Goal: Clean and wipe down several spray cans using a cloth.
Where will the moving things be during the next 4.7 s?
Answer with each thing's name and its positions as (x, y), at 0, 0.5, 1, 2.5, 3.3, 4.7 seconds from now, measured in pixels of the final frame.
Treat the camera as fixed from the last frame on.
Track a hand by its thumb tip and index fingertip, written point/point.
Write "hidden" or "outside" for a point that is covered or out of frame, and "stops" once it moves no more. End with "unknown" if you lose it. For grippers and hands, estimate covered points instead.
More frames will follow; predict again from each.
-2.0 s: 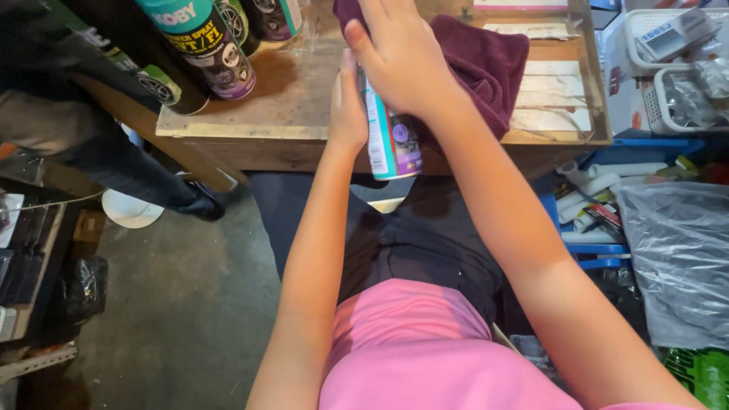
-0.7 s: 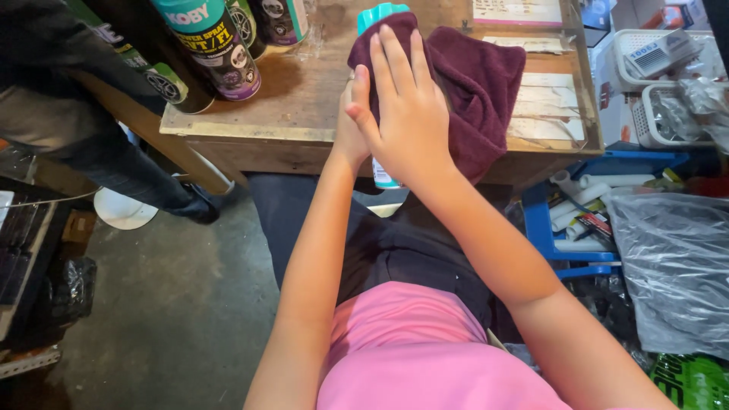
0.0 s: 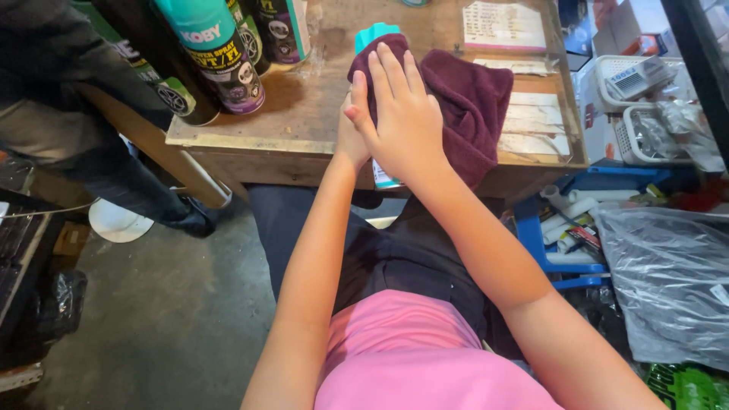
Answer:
maroon cloth: (461, 105) (468, 88) (473, 94) (475, 95) (486, 109) (486, 109)
left hand: (367, 88)/(384, 89) (375, 87)/(389, 83) (371, 74)/(385, 84) (386, 85)/(399, 77) (371, 83)/(389, 83) (364, 78)/(367, 47)
right hand: (346, 106)/(374, 56) (372, 51)/(384, 48) (409, 39)/(411, 30) (442, 31)/(411, 40) (476, 39)/(480, 29) (389, 104)/(425, 28)

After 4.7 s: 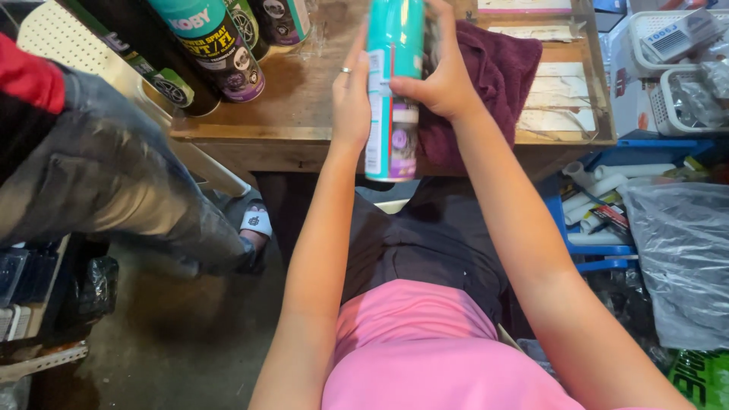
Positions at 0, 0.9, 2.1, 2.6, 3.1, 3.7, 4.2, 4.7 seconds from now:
teal-capped spray can: (393, 87) (391, 90) (393, 62) (396, 86) (392, 84) (413, 99) (414, 103) (410, 108)
maroon cloth: (492, 82) (492, 82) (492, 82) (444, 108) (468, 103) (489, 114) (492, 115) (493, 99)
left hand: (361, 58)/(363, 23) (361, 60)/(363, 23) (361, 45)/(368, 41) (374, 53)/(395, 48) (355, 59)/(380, 46) (380, 60)/(408, 54) (383, 63)/(406, 57) (419, 75)/(423, 64)
right hand: (388, 86)/outside (405, 44)/(394, 48) (432, 117)/(428, 81) (471, 60)/(470, 37) (416, 105)/(417, 59) (412, 188)/(415, 145) (418, 184)/(424, 144) (426, 137)/(435, 90)

